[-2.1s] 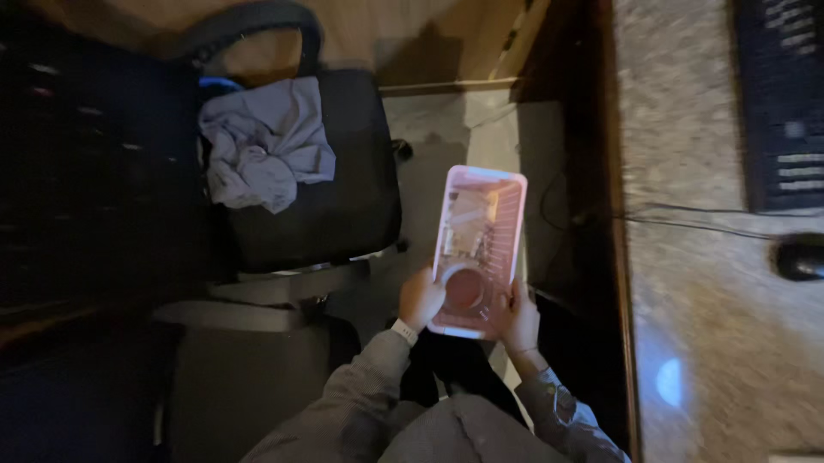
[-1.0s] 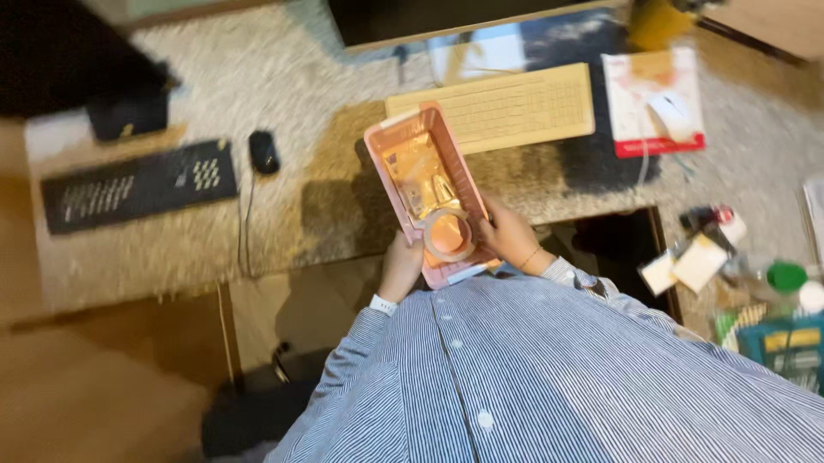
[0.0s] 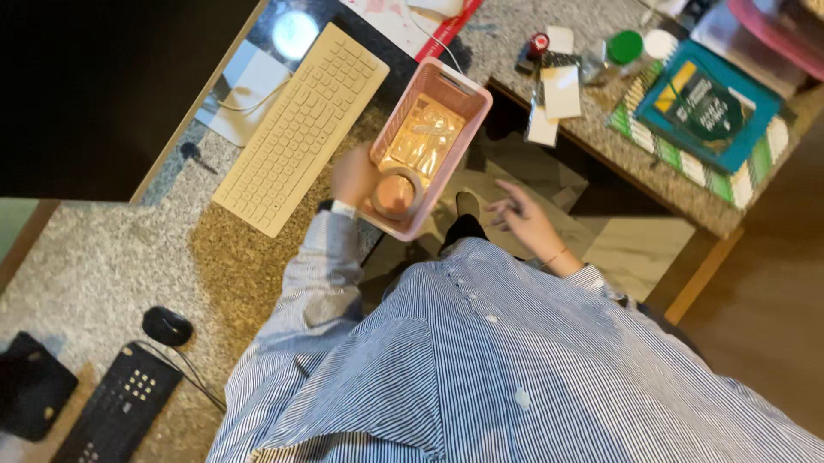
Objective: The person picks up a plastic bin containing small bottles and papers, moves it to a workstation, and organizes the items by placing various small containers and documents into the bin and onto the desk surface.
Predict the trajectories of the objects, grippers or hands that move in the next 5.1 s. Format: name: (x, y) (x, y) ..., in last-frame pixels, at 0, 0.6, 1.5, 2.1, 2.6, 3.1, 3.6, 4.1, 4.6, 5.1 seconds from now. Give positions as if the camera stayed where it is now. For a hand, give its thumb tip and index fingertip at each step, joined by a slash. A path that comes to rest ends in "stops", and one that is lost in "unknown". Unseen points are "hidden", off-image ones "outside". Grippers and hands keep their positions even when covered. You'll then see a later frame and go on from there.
pink plastic basket: (424, 147) (411, 117) (403, 114) stops
roll of clear tape: (395, 193) (381, 161) stops
small dark bottle with red cap: (533, 50) (533, 48) (384, 116) (381, 112) (380, 115) (372, 128) (382, 109) (385, 124) (397, 134) (372, 126)
left hand: (373, 161)/(377, 149) (354, 129)/(356, 108) (340, 168)/(333, 157) (348, 163)/(338, 149) (354, 162)/(341, 148) (361, 161)/(350, 141) (342, 176)/(335, 146) (346, 177)/(333, 151) (345, 169)/(334, 144) (398, 160)/(387, 138)
right hand: (503, 210)/(498, 184) (534, 64)/(531, 30) (393, 126)/(374, 115) (385, 122)/(375, 102) (398, 130)/(379, 107) (391, 143)/(367, 121) (385, 127)/(386, 104) (404, 134)/(397, 115) (414, 141)/(404, 124) (398, 145)/(379, 118)

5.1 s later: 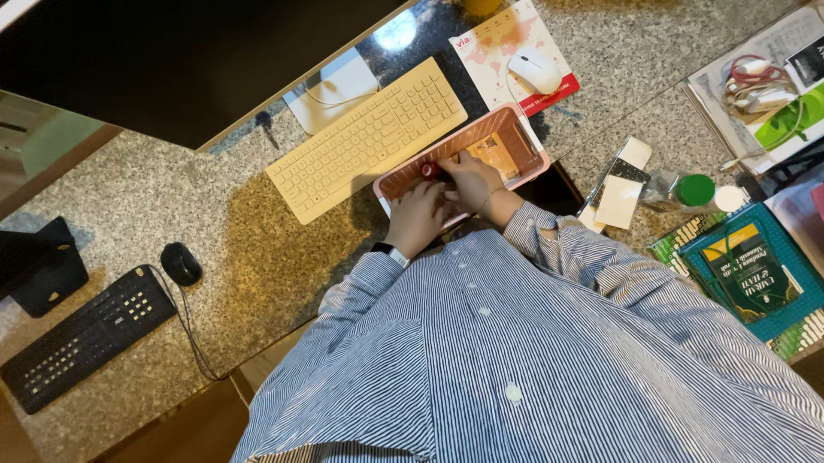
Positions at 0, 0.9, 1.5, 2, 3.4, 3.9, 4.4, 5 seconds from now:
small dark bottle with red cap: (431, 170) (471, 163) (448, 178) hidden hidden hidden (420, 204) (420, 204)
small black spiral notebook: (626, 174) (626, 174) (626, 174) (627, 174) (576, 144) (458, 181) (474, 168) (490, 164)
cream sticky note pad: (618, 202) (618, 202) (618, 202) (627, 203) (611, 142) (485, 174) (561, 144) (536, 161)
left hand: (442, 209)/(440, 185) (408, 201)/(420, 184) (413, 205)/(425, 191) (454, 198)/(461, 175) (449, 191)/(445, 177) (442, 191)/(438, 158) (459, 187)/(472, 167) (512, 177)/(490, 171)
right hand: (447, 193)/(440, 164) (467, 174)/(464, 158) (442, 187)/(439, 164) (597, 173)/(595, 167) (589, 169)/(609, 122) (515, 187)/(479, 173) (572, 151)/(575, 136) (552, 166)/(558, 144)

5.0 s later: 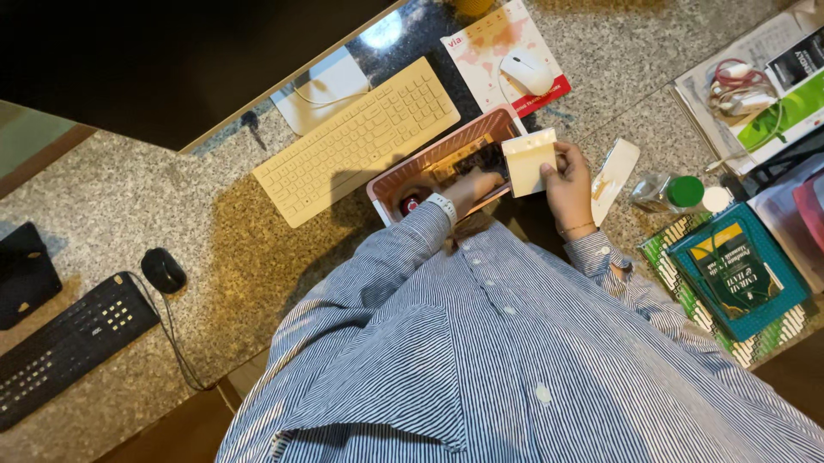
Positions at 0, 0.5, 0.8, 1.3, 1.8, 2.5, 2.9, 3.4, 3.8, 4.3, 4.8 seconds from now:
small black spiral notebook: (482, 165) (485, 179) (488, 180) (495, 182) stops
cream sticky note pad: (529, 162) (516, 162) (503, 176) (476, 158) (481, 154) stops
long white flat packet: (612, 180) (612, 180) (612, 180) (612, 180) (621, 193) (488, 185) (483, 174) (499, 181) (498, 179) (502, 178) (464, 199)
clear jar with green lid: (671, 192) (671, 192) (671, 192) (671, 192) (671, 192) (671, 192) (671, 192) (670, 190) (673, 190) (669, 192) (640, 123)
left hand: (504, 177)/(482, 172) (492, 161)/(478, 158) (489, 165)/(489, 153) (465, 170)/(467, 161) (475, 163)/(448, 147) (419, 173)/(428, 166) (423, 180)/(426, 168) (442, 204)/(445, 181) (441, 193)/(435, 167) (442, 182)/(446, 165) (442, 169)/(439, 151)
right hand: (545, 166)/(551, 145) (537, 171)/(538, 138) (520, 168)/(511, 145) (598, 233)/(608, 233) (595, 219)/(585, 218) (529, 159)/(507, 153) (619, 166)/(604, 146) (647, 209)/(675, 168) (653, 207)/(681, 170) (665, 212)/(687, 167) (629, 150)/(665, 103)

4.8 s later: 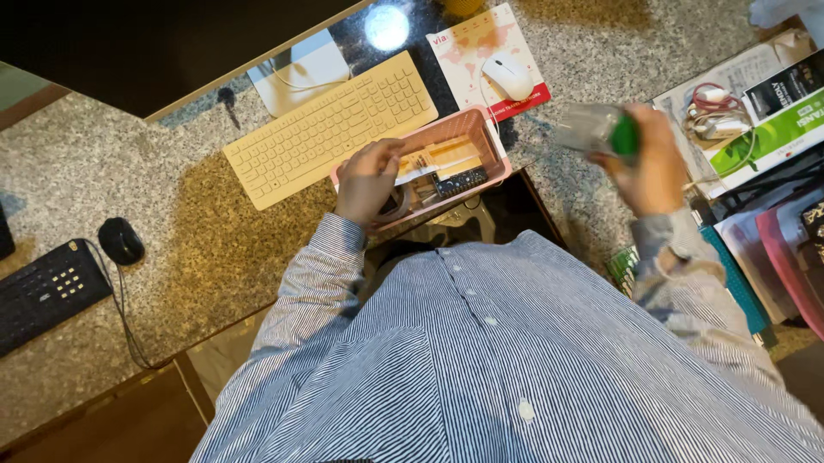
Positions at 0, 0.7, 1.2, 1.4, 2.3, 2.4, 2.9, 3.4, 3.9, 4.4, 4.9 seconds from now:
pink plastic basket: (422, 168) (422, 168) (422, 168) (422, 168) (422, 168) (422, 168) (422, 168) (423, 172) (426, 173) (407, 183) (465, 180)
roll of clear tape: (393, 202) (393, 202) (393, 202) (393, 202) (393, 202) (393, 202) (393, 202) (393, 202) (376, 196) (349, 204) (404, 183)
small dark bottle with red cap: (378, 197) (378, 197) (378, 197) (378, 197) (378, 197) (378, 197) (378, 197) (378, 197) (376, 197) (350, 206) (402, 183)
cream sticky note pad: (453, 154) (453, 154) (453, 154) (453, 154) (453, 154) (453, 154) (453, 154) (453, 154) (449, 150) (431, 158) (492, 162)
clear jar with green lid: (600, 131) (441, 177) (458, 175) (456, 177) (450, 166) (444, 176) (454, 167) (454, 171) (455, 171) (437, 182) (497, 186)
small bottle with white cap: hidden (471, 165) (482, 164) (487, 163) hidden hidden hidden (488, 166) (487, 167) (471, 179) (532, 192)
left hand: (402, 159)/(401, 141) (448, 199)/(430, 154) (446, 186)/(430, 146) (390, 177)/(387, 155) (388, 163)/(389, 151) (387, 165)/(389, 150) (435, 175)/(431, 160) (341, 170)/(329, 161) (359, 204)/(355, 197) (330, 212)/(329, 200) (379, 183)/(381, 176)
right hand: (591, 159)/(626, 114) (476, 178)/(452, 137) (499, 174)/(469, 142) (497, 161)/(474, 135) (463, 186)/(446, 142) (454, 198)/(435, 156) (467, 166)/(460, 140) (516, 156)/(514, 148) (496, 160)/(498, 154) (482, 172)/(483, 169) (546, 178)/(549, 186)

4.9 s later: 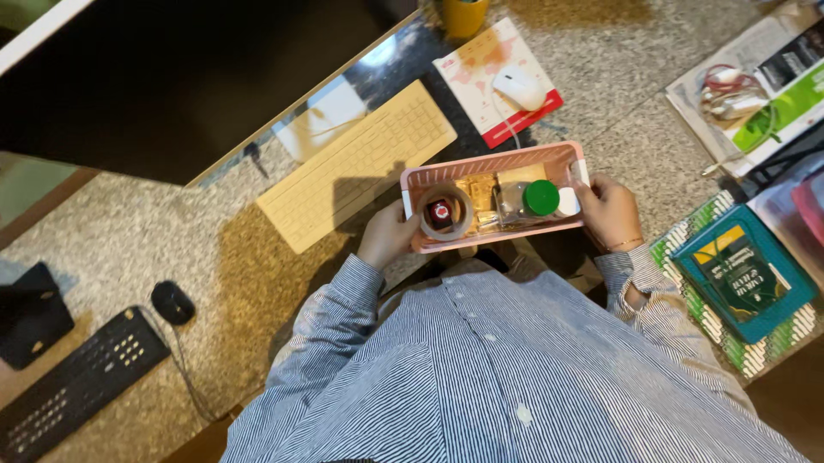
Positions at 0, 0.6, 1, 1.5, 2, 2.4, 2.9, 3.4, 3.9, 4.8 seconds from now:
pink plastic basket: (496, 197) (602, 146) (585, 153) (482, 215) (384, 364) (377, 438) (239, 460) (122, 447) (108, 445) (98, 436)
roll of clear tape: (444, 212) (550, 159) (537, 168) (451, 257) (385, 414) outside outside outside outside outside
small dark bottle with red cap: (440, 212) (550, 157) (538, 166) (449, 261) (383, 423) outside outside outside outside outside
cream sticky note pad: (520, 176) (642, 117) (624, 120) (492, 184) (368, 368) (348, 455) (245, 456) (152, 457) (68, 458) hidden
clear jar with green lid: (530, 199) (646, 145) (629, 148) (512, 199) (393, 360) (371, 446) outside (111, 462) outside outside
small bottle with white cap: (566, 201) (685, 149) (669, 145) (544, 178) (406, 330) (377, 417) (240, 449) (141, 442) outside (78, 461)
left hand: (418, 216)/(416, 207) (530, 164)/(515, 155) (515, 163)/(504, 155) (425, 268)/(413, 261) (362, 453)/(364, 454) outside outside outside outside outside
right hand: (577, 185)/(580, 191) (695, 131)/(701, 140) (677, 129)/(681, 136) (539, 159)/(541, 155) (391, 297)/(402, 286) (363, 372)/(361, 359) (247, 389)/(238, 380) (165, 388)/(163, 371) (139, 422)/(141, 401) (324, 433)/(325, 417)

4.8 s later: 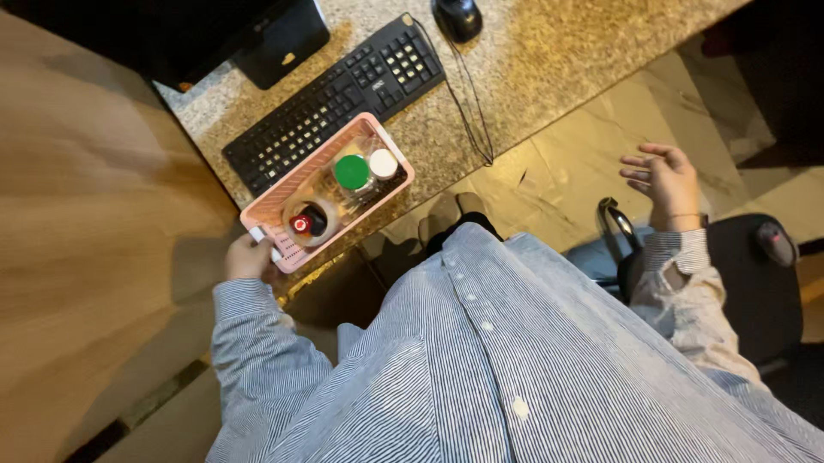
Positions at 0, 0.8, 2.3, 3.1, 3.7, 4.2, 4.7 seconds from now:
pink plastic basket: (328, 192) (345, 188) hidden hidden hidden hidden hidden
white paper slip: hidden hidden (542, 169) (728, 148) outside outside outside
small grey and pink cloth: (775, 243) (775, 243) (775, 243) (775, 243) (775, 243) (793, 239) outside
left hand: (269, 238)/(267, 240) (574, 188)/(570, 191) (556, 181)/(551, 180) (717, 152)/(733, 147) outside outside outside
right hand: (651, 160)/(645, 148) (642, 238)/(640, 233) (537, 210)/(536, 208) (739, 240)/(743, 238) outside/(786, 243) outside outside

